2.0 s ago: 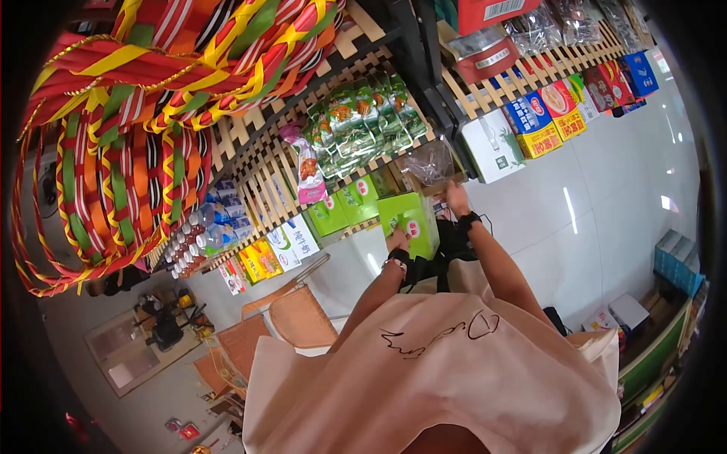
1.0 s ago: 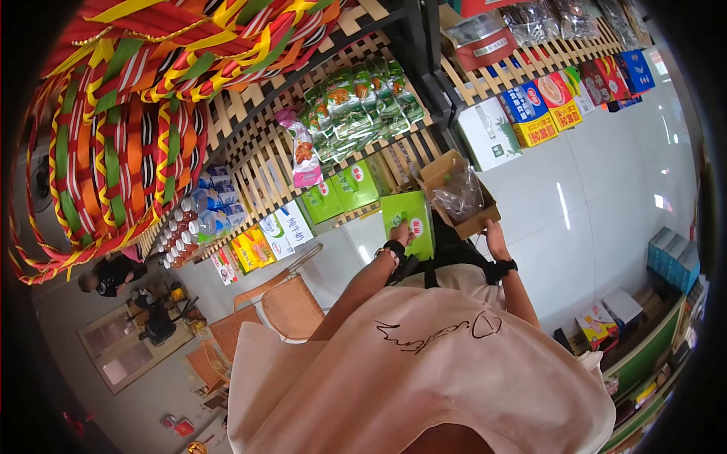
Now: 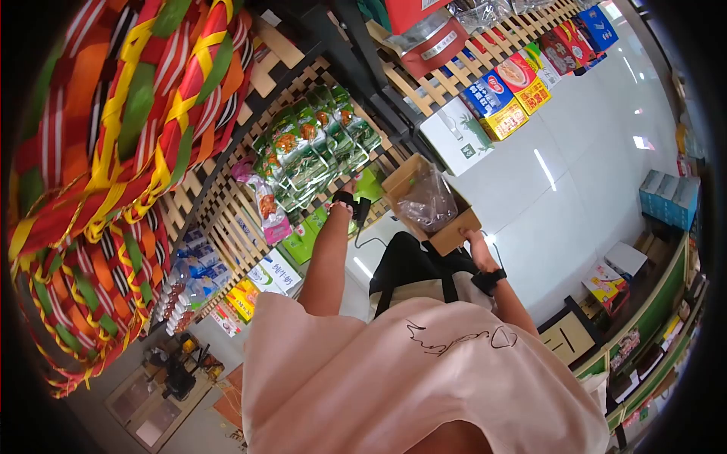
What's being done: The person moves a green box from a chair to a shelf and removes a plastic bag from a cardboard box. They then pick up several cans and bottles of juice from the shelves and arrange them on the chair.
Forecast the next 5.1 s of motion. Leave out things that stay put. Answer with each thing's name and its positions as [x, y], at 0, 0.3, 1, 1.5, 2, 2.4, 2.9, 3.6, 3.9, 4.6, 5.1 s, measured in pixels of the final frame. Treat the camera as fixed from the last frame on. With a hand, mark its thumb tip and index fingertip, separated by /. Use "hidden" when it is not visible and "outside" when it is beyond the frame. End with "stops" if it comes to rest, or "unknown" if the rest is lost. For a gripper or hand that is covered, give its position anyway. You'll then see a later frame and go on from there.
open green cardboard box with plastic wrap: [429, 204] [421, 210] [412, 185] [401, 196] [380, 270] [254, 284] [233, 251] [210, 261] [222, 236] stops
left hand: [348, 175]/[350, 178] [347, 176]/[347, 176] [351, 203]/[347, 199] [352, 265]/[357, 264] [338, 279]/[337, 272] [322, 324]/[324, 319] [323, 328]/[327, 324] [315, 309]/[318, 305] [318, 298]/[323, 294] [314, 263]/[327, 247] [329, 262]/[336, 248]
right hand: [465, 230]/[460, 234] [461, 233]/[455, 235] [443, 213]/[437, 214] [436, 219]/[428, 217] [427, 259]/[419, 256] [272, 297]/[273, 298] [244, 296]/[242, 295] [218, 312]/[220, 312] [260, 292]/[264, 289] [283, 237]/[286, 239] [305, 212]/[308, 205]

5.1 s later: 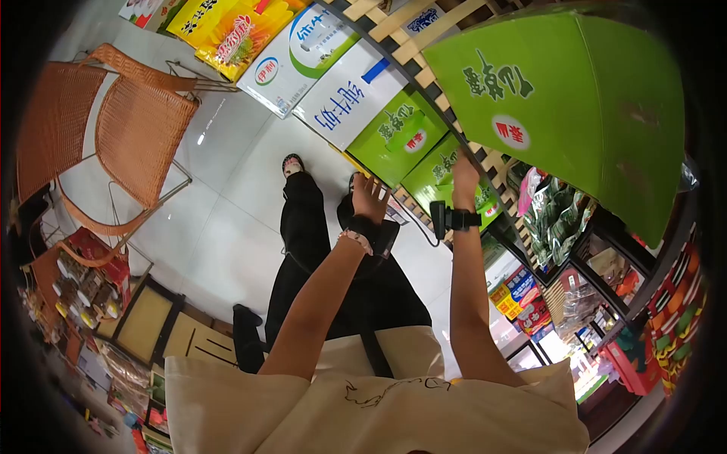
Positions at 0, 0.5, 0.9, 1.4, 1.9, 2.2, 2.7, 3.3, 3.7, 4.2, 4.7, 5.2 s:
open green cardboard box with plastic wrap: [568, 108] [568, 108] [568, 108] [568, 108] [568, 108] [568, 108] [568, 108] [427, 296] [474, 367] [469, 331] [487, 307] [502, 283]
green drink carton: [486, 208] [481, 207] [477, 207] [471, 206] [463, 216] [471, 218] [485, 232] stops
left hand: [356, 174]/[370, 171] [402, 185]/[416, 189] [407, 187]/[423, 183] [402, 204]/[413, 203] [420, 212]/[429, 214] [390, 206]/[392, 206] [244, 237]/[253, 221] [278, 200]/[310, 191] [477, 365]/[468, 338] [452, 324]/[452, 317] [472, 305]/[474, 294] [496, 276]/[498, 263]
right hand: [451, 145]/[454, 144] [468, 159]/[458, 166] [460, 164]/[451, 170] [484, 204]/[483, 199] [484, 199]/[481, 208] [480, 221]/[477, 214] [700, 226]/[657, 175] [532, 437]/[518, 420] [476, 413]/[482, 394] [471, 365]/[479, 350] [495, 335]/[505, 317] [507, 312]/[517, 295]

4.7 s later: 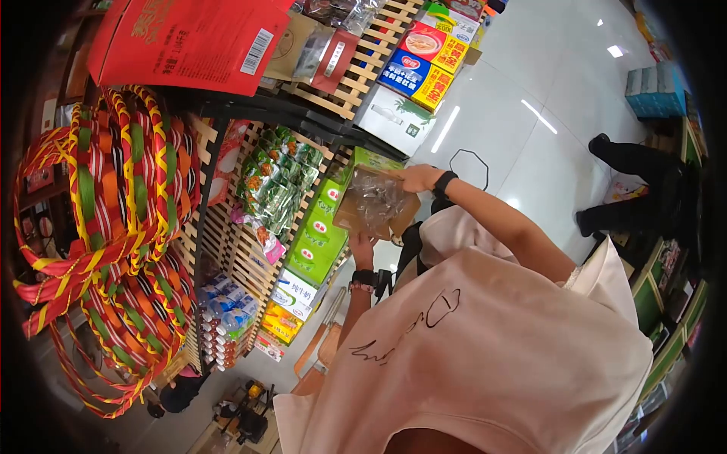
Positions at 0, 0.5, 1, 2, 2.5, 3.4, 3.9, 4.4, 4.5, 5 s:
open green cardboard box with plastic wrap: [377, 197] [357, 182] [358, 176] [366, 181] [362, 184] [350, 177] stops
left hand: [364, 231]/[362, 223] [343, 208]/[337, 205] [343, 199]/[338, 201] [356, 203]/[335, 195] [352, 205]/[340, 200] [356, 200]/[353, 201] [391, 260]/[392, 259] [402, 334]/[401, 338] [393, 367]/[392, 378] [373, 408]/[386, 406]
right hand: [400, 185]/[384, 170] [379, 169]/[366, 154] [379, 164]/[369, 155] [385, 175]/[380, 157] [386, 177]/[377, 156] [363, 164]/[362, 147] [409, 146]/[417, 148] [387, 194]/[389, 179] [365, 177]/[372, 157] [239, 380]/[231, 355]

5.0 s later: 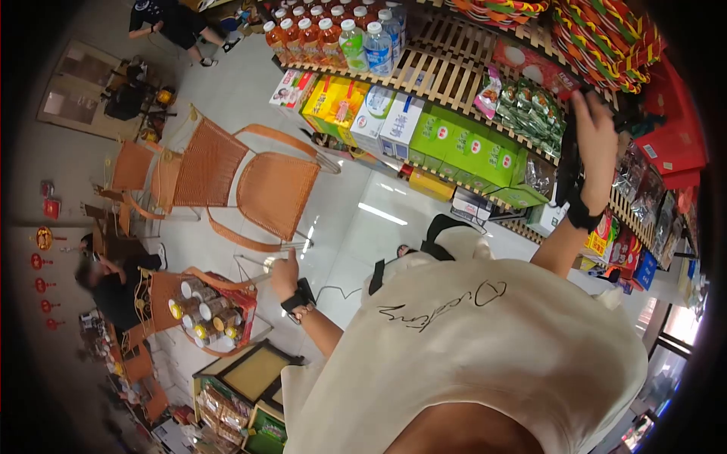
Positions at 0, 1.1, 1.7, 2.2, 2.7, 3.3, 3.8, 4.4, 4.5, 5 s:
left hand: [292, 248]/[290, 264] [320, 80]/[313, 88] [309, 91]/[303, 98] [261, 123]/[258, 133] [225, 184]/[225, 192] [217, 179]/[218, 185] [223, 178]/[223, 186] [230, 172]/[229, 177] [230, 171]/[229, 176] [244, 179]/[243, 184]
right hand: [577, 96]/[591, 102] [381, 33]/[385, 21] [365, 34]/[369, 26] [365, 31]/[373, 25] [314, 14]/[329, 1] outside outside outside outside [300, 72]/[297, 69]

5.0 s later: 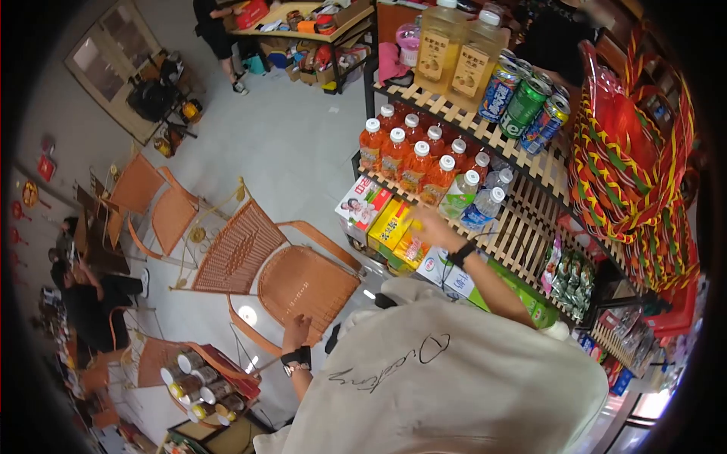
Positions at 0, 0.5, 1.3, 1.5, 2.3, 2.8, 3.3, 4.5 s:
blue and yellow drink can: [544, 124] [544, 124] [544, 124] [544, 124] [322, 318] [282, 341] [302, 321] [276, 272]
green beer can: [524, 107] [524, 107] [524, 107] [524, 107] [524, 107] [518, 109] [353, 244] [284, 261]
left hand: [309, 315]/[301, 314] [320, 314]/[322, 313] [323, 329]/[324, 326] [327, 341]/[328, 338] [310, 343]/[296, 283] [288, 341]/[274, 328] [306, 322]/[287, 307] [280, 267]/[264, 268]
right hand: [415, 226]/[411, 218] [409, 303]/[411, 299] [454, 250]/[452, 246] [532, 173]/[536, 166] [356, 332]/[338, 307] [505, 100]/[526, 88] [338, 252]/[334, 226] [281, 264]/[269, 250]

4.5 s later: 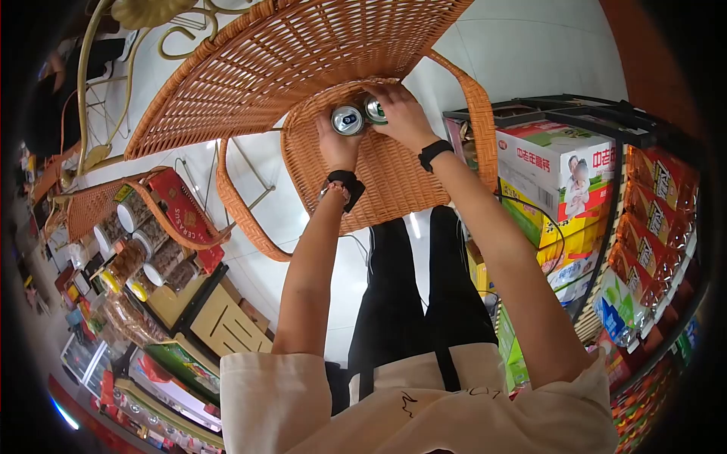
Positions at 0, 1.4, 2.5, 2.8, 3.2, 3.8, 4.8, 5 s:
blue can with white lettering: hidden hidden hidden hidden hidden hidden [531, 415] [483, 409]
left hand: [367, 125]/[332, 107] [361, 282]/[356, 272] [438, 315]/[438, 305] [526, 334]/[526, 321] [637, 378]/[647, 370] unknown
right hand: [374, 122]/[369, 83] [469, 295]/[475, 282] [524, 328]/[524, 314] [575, 366]/[578, 353] unknown

